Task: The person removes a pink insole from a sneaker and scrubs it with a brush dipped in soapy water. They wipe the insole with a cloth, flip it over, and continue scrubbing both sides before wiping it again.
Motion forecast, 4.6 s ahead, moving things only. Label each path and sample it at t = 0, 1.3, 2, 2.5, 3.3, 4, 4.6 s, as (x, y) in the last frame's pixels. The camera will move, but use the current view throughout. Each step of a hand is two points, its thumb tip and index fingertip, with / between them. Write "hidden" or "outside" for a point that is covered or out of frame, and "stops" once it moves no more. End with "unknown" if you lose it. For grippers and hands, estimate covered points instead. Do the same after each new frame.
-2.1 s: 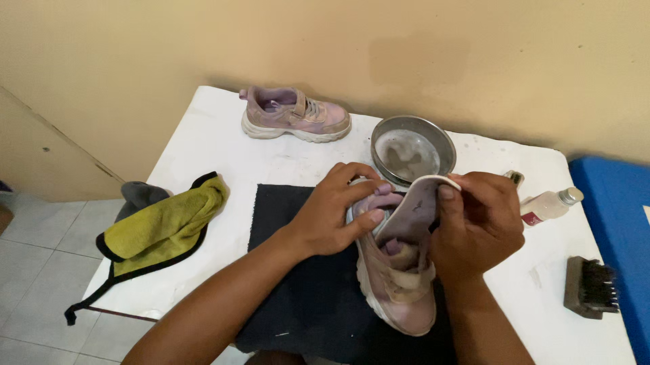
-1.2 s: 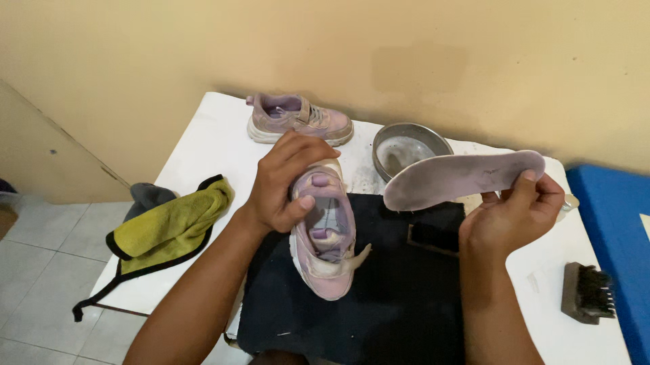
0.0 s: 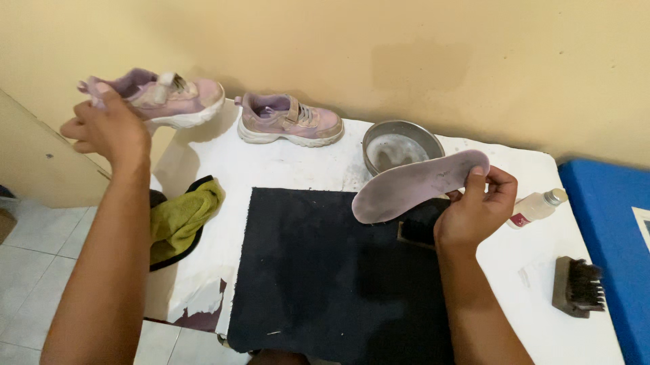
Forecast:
pink sneaker: (160, 101) (201, 133) stops
pink insole: (419, 186) (364, 247) (363, 220) (377, 206) (363, 175) (351, 188) (353, 229)
soft black-bristled brush: (420, 226) hidden (479, 190) (483, 164) (634, 192) (551, 224) (551, 224)
wooden scrub brush with stiff bristles: (577, 287) (577, 287) (577, 287) (577, 287) (577, 287) (577, 287) (649, 276)
left hand: (95, 86)/(97, 106) (363, 214)/(357, 206) (336, 194)/(350, 170) (338, 209)/(344, 187) (338, 208)/(352, 175) (332, 223)/(354, 185) (348, 241)/(371, 215)
right hand: (481, 171)/(486, 174) (379, 194)/(383, 179) (464, 186)/(485, 153) (495, 162)/(508, 174) (634, 200)/(642, 216) (581, 233)/(630, 238) (630, 277)/(620, 308)

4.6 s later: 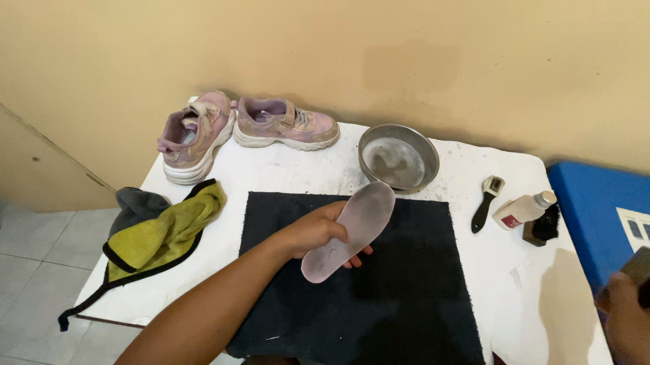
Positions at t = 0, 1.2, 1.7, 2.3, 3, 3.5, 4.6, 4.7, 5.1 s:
pink insole: (350, 232) (349, 237) (352, 252) stops
wooden scrub brush with stiff bristles: (635, 276) (409, 139) (431, 132) (436, 137) (366, 248) (354, 268) (355, 266) (383, 223) (353, 276)
left hand: (345, 244)/(368, 217) (350, 240)/(369, 220) (356, 246)/(350, 235) (352, 254)/(346, 232) (349, 242)/(344, 236) (337, 246)/(340, 249) stops
right hand: (616, 276)/(606, 305) (414, 133)/(414, 127) (434, 128)/(433, 122) (478, 117)/(437, 120) (356, 280)/(353, 237) (342, 307)/(339, 250) (342, 298)/(355, 234) (363, 239)/(400, 199) (333, 310)/(348, 245)

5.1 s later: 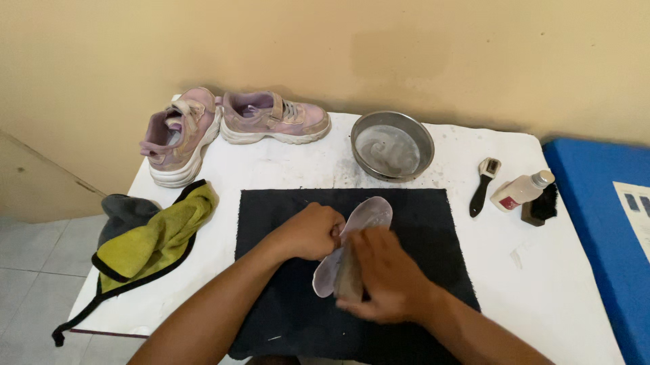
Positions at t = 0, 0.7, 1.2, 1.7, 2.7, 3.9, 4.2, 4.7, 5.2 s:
wooden scrub brush with stiff bristles: (351, 272) (374, 223) (359, 258) (355, 271) (387, 220) (372, 261) (372, 262) (373, 265) (376, 261)
right hand: (334, 305)/(346, 239) (355, 240)/(389, 195) (347, 284)/(362, 224) (337, 304)/(349, 237) (375, 238)/(391, 196) (360, 293)/(362, 244) (359, 295)/(359, 247) (360, 296)/(357, 252) (365, 286)/(361, 246)

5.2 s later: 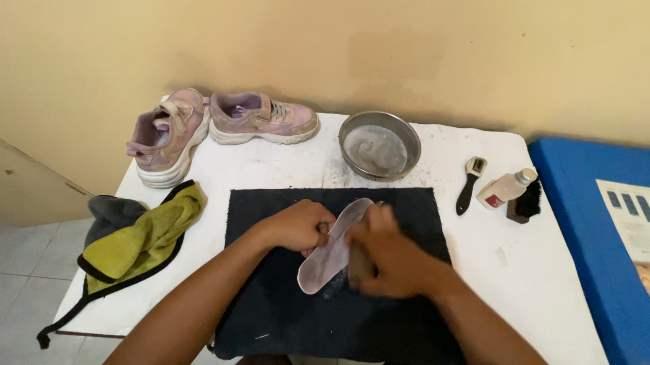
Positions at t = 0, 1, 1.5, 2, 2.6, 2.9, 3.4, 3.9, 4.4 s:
wooden scrub brush with stiff bristles: (362, 259) (411, 155) (375, 145) (391, 139) (391, 179) (346, 241) (341, 255) (338, 259) (343, 242)
left hand: (326, 240)/(327, 243) (325, 237)/(323, 241) (329, 237)/(321, 240) (332, 235)/(324, 240) (332, 243)/(329, 238) (326, 258)/(328, 242) (316, 252)/(319, 248) (326, 254)/(324, 247) (324, 254)/(321, 246)
right hand: (351, 284)/(347, 245) (387, 175)/(433, 129) (360, 165)/(376, 124) (369, 138)/(399, 116) (394, 176)/(395, 152) (334, 266)/(346, 208) (326, 281)/(336, 223) (325, 288)/(327, 223) (332, 271)/(338, 208)

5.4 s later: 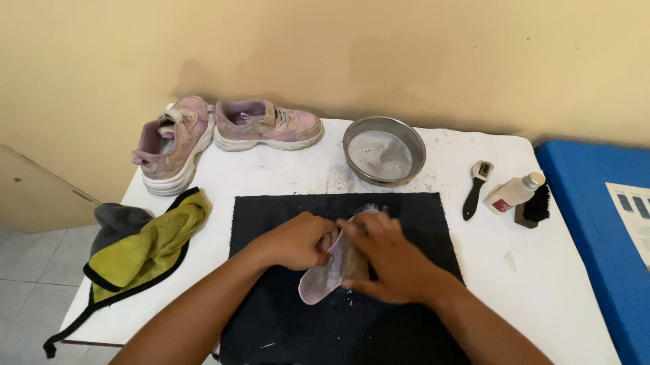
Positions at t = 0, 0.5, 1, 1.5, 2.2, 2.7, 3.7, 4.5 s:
wooden scrub brush with stiff bristles: (354, 258) (354, 258) (349, 261) (348, 270) (364, 221) (367, 215) (360, 232) (401, 207)
right hand: (342, 287)/(336, 226) (341, 292)/(337, 219) (334, 296)/(328, 223) (335, 308)/(326, 230) (347, 245)/(362, 186) (353, 232)/(370, 182) (353, 257)/(355, 197) (394, 232)/(406, 167)

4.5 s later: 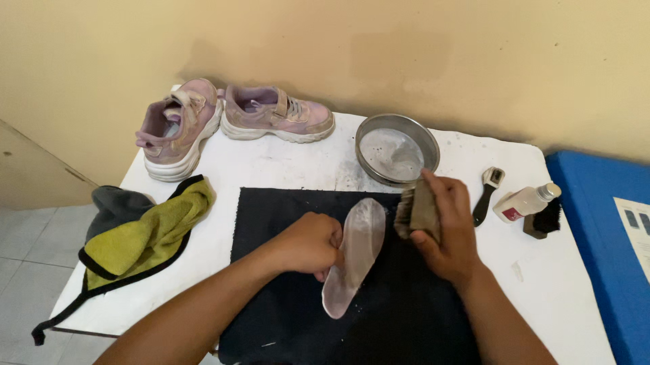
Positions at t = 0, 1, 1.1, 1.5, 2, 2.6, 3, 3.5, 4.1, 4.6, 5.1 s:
pink insole: (354, 258) (357, 275) (360, 273) (365, 270) (353, 282) (353, 281) (355, 282) (354, 280) (348, 284) stops
wooden scrub brush with stiff bristles: (417, 211) (407, 212) (408, 212) (405, 216) (375, 259) (373, 258) (379, 231) (372, 243) (365, 291) (367, 290) (366, 286)
left hand: (340, 257)/(341, 258) (341, 304)/(368, 292) (353, 301)/(366, 291) (370, 303)/(384, 275) (331, 299)/(344, 308) (331, 298)/(350, 305) (328, 298)/(352, 307) (330, 300)/(355, 310) (330, 305)/(330, 305) (332, 305)/(337, 307) (331, 301)/(348, 310)
right hand: (409, 237)/(424, 170) (409, 230)/(403, 179) (409, 231)/(403, 180) (409, 238)/(400, 183) (367, 297)/(363, 220) (364, 297)/(353, 225) (372, 266)/(376, 201) (366, 278)/(360, 212) (357, 330)/(337, 261) (361, 330)/(340, 264) (362, 326)/(335, 260)

